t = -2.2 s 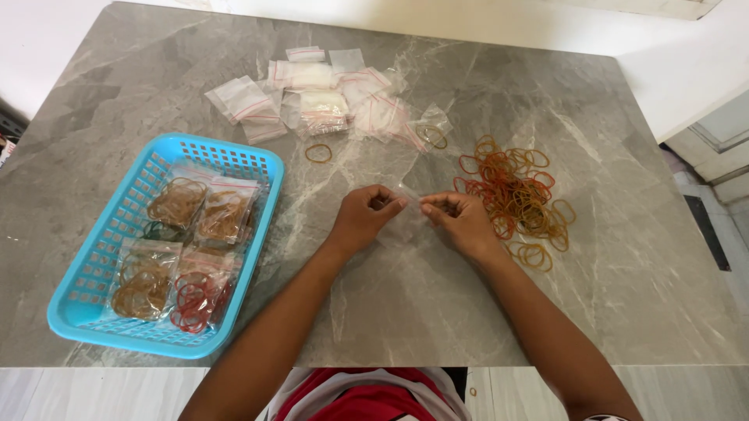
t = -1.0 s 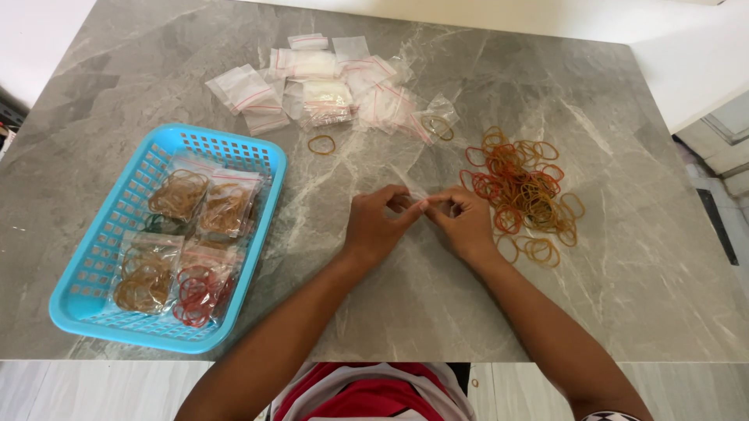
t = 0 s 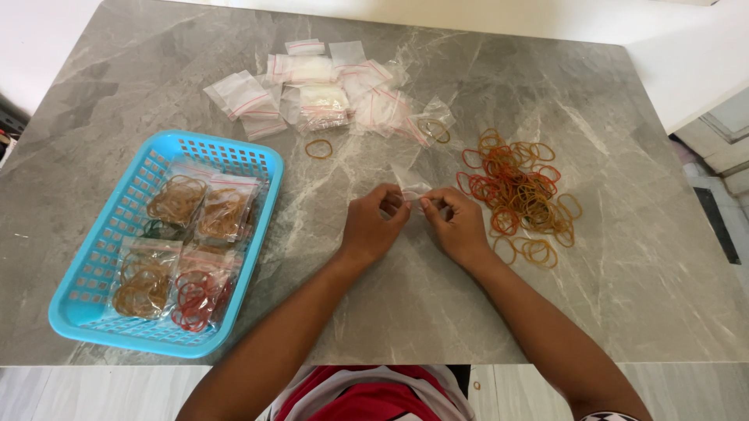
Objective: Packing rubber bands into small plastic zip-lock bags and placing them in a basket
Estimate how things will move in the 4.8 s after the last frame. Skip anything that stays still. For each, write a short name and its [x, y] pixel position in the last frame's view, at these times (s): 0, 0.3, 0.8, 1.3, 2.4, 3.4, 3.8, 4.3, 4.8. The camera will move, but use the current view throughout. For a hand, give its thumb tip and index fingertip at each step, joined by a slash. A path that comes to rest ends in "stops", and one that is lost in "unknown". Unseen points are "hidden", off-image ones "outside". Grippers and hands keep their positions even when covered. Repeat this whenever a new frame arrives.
small clear zip-lock bag: [411, 187] [405, 202] [402, 194] [409, 195] [407, 193] [408, 197] [418, 200] [419, 208] [428, 205]
left hand: [412, 201]/[403, 197] [405, 213]/[398, 189] [408, 218]/[404, 209] [403, 219]/[401, 206] [397, 212]/[397, 189] [419, 209]/[400, 180] [422, 219]/[422, 171] [430, 217]/[426, 177] [443, 229]/[427, 178]
right hand: [422, 199]/[422, 198] [419, 208]/[413, 202] [415, 210]/[415, 207] [428, 209]/[417, 202] [427, 205]/[417, 191] [423, 202]/[423, 197] [426, 200]/[424, 204] [424, 211]/[424, 217] [466, 178]/[463, 185]

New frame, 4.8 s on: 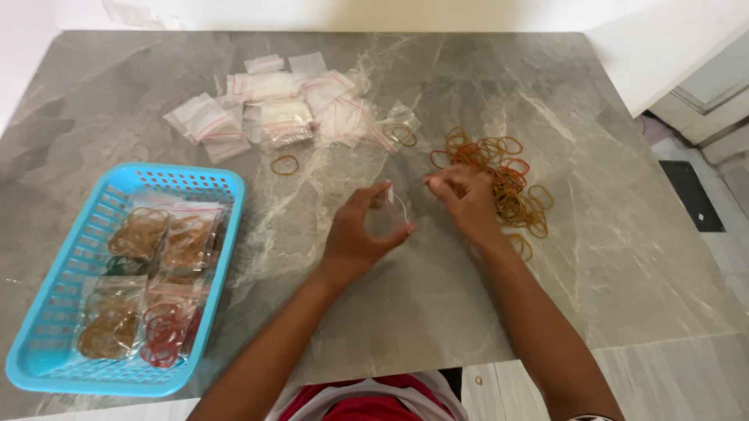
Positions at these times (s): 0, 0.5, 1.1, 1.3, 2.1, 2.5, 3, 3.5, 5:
small clear zip-lock bag: [392, 208] [421, 206] [411, 208] [413, 208] [413, 208] [409, 206] [391, 200] [390, 198] [399, 200]
tan rubber band: hidden hidden hidden hidden [500, 138] [473, 160] [420, 184] [418, 183] [422, 199]
left hand: [410, 232]/[389, 182] [417, 182]/[436, 190] [404, 182]/[436, 189] [405, 182]/[437, 190] [405, 182]/[439, 190] [396, 179]/[434, 186] [379, 170]/[420, 173] [380, 169]/[419, 174] [390, 174]/[426, 178]
right hand: [428, 178]/[426, 185] [508, 160]/[509, 154] [490, 164]/[495, 156] [487, 164]/[495, 157] [504, 148]/[506, 145] [482, 154]/[480, 149] [433, 184]/[426, 175] [432, 187]/[424, 175] [432, 210]/[427, 212]

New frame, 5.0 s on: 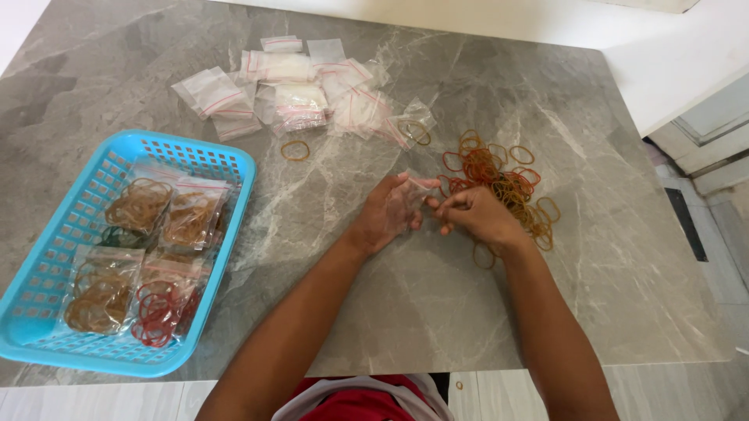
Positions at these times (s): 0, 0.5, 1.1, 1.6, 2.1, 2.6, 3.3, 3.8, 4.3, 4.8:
small clear zip-lock bag: [408, 200] [411, 202] [421, 212] [425, 214] [425, 205] [431, 200] [434, 194] [434, 198] stops
tan rubber band: [431, 201] [479, 173] [444, 194] hidden hidden hidden hidden hidden hidden hidden
left hand: [403, 173]/[438, 181] [404, 174]/[437, 185] [439, 205]/[449, 209] [438, 205]/[445, 219] [407, 175]/[434, 182] [434, 194]/[434, 186] [430, 191]/[429, 183] [431, 193]/[430, 188] stops
right hand: [439, 213]/[434, 215] [482, 183]/[483, 178] [439, 204]/[435, 201] [430, 237]/[413, 225] [432, 212]/[422, 216] [445, 192]/[428, 187] [447, 190]/[436, 186] [441, 200]/[429, 204] [439, 199]/[430, 187] [438, 207]/[425, 195]

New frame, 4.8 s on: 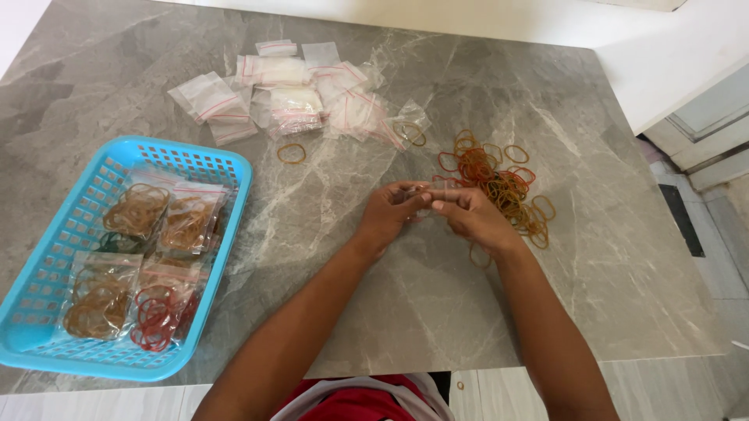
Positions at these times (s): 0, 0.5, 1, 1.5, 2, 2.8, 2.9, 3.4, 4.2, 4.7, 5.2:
left hand: [430, 196]/[427, 188] [428, 192]/[425, 185] [435, 198]/[431, 189] [425, 188]/[423, 181] [425, 188]/[423, 182] [427, 190]/[425, 184] [429, 191]/[427, 185] [436, 200]/[433, 194] [423, 187]/[419, 190] [450, 231]/[441, 176] [448, 226]/[436, 178]
right hand: [434, 206]/[421, 195] [436, 203]/[428, 183] [427, 213]/[415, 200] [441, 198]/[432, 183] [442, 198]/[434, 181] [429, 201]/[421, 184] [428, 202]/[419, 186] [423, 213]/[420, 214] [447, 186]/[444, 179] [437, 193]/[435, 187] [434, 199]/[431, 194]

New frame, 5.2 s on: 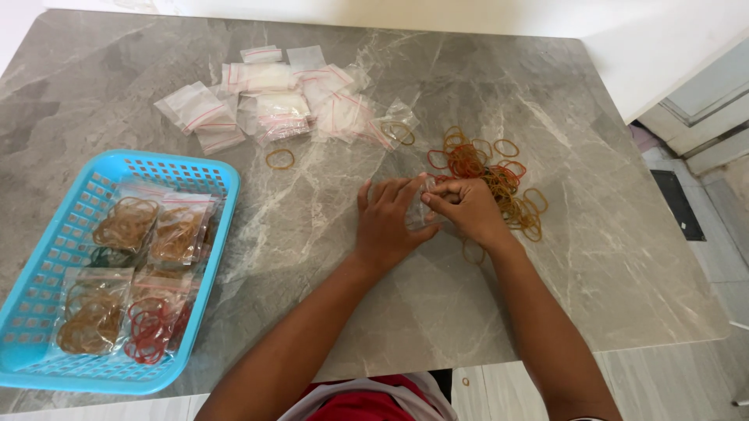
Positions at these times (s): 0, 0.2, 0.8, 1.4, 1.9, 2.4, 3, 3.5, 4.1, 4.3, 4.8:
small clear zip-lock bag: [426, 203] [425, 204] [419, 205] [407, 203] [407, 204] [406, 204] [397, 198] stops
left hand: [438, 226]/[423, 178] [438, 226]/[423, 179] [432, 212]/[428, 193] [412, 188]/[418, 188] [412, 188]/[420, 187] [410, 189]/[419, 187] [389, 176]/[417, 180] [395, 175]/[420, 191] [397, 176]/[421, 191] [396, 176]/[418, 192] [386, 170]/[415, 187]
right hand: [422, 199]/[420, 194] [422, 200]/[419, 194] [512, 162]/[508, 158] [488, 180]/[490, 168] [494, 181]/[492, 175] [481, 194]/[481, 188] [444, 201]/[442, 189] [428, 191]/[426, 181] [425, 190]/[428, 183] [425, 191]/[429, 183] [415, 202]/[420, 193]

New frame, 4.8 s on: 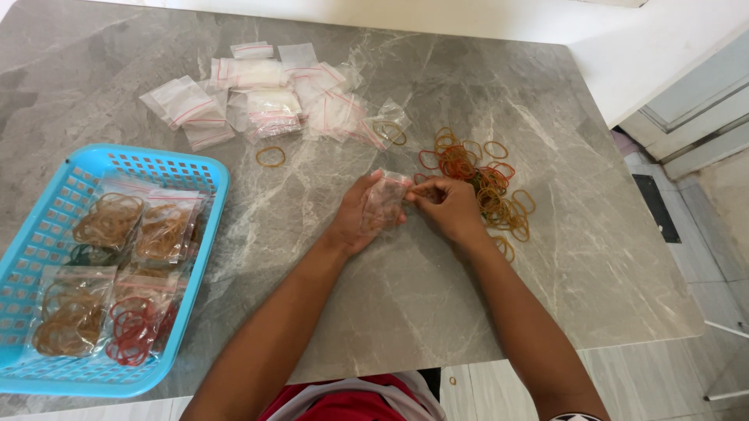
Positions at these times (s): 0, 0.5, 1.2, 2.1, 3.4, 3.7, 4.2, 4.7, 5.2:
small clear zip-lock bag: [387, 200] [388, 198] [391, 200] [404, 202] [410, 210] [399, 204] [397, 205] [397, 205] [390, 195]
brown rubber band: [414, 192] [421, 187] [419, 224] [439, 183] [412, 208] [397, 209] [395, 210] [395, 209] [388, 201]
tan rubber band: hidden hidden hidden hidden hidden hidden hidden [485, 195] [430, 186]
left hand: [379, 168]/[407, 185] [378, 170]/[407, 185] [383, 175]/[405, 189] [410, 192]/[419, 198] [414, 207]/[422, 207] [398, 180]/[417, 194] [389, 175]/[417, 189] [390, 175]/[417, 189] [376, 165]/[409, 178]
right hand: [407, 200]/[412, 192] [435, 195]/[430, 181] [412, 217]/[410, 219] [440, 178]/[439, 173] [424, 199]/[414, 199] [471, 175]/[470, 171] [481, 205]/[484, 197] [487, 195]/[483, 186] [433, 184]/[434, 176]

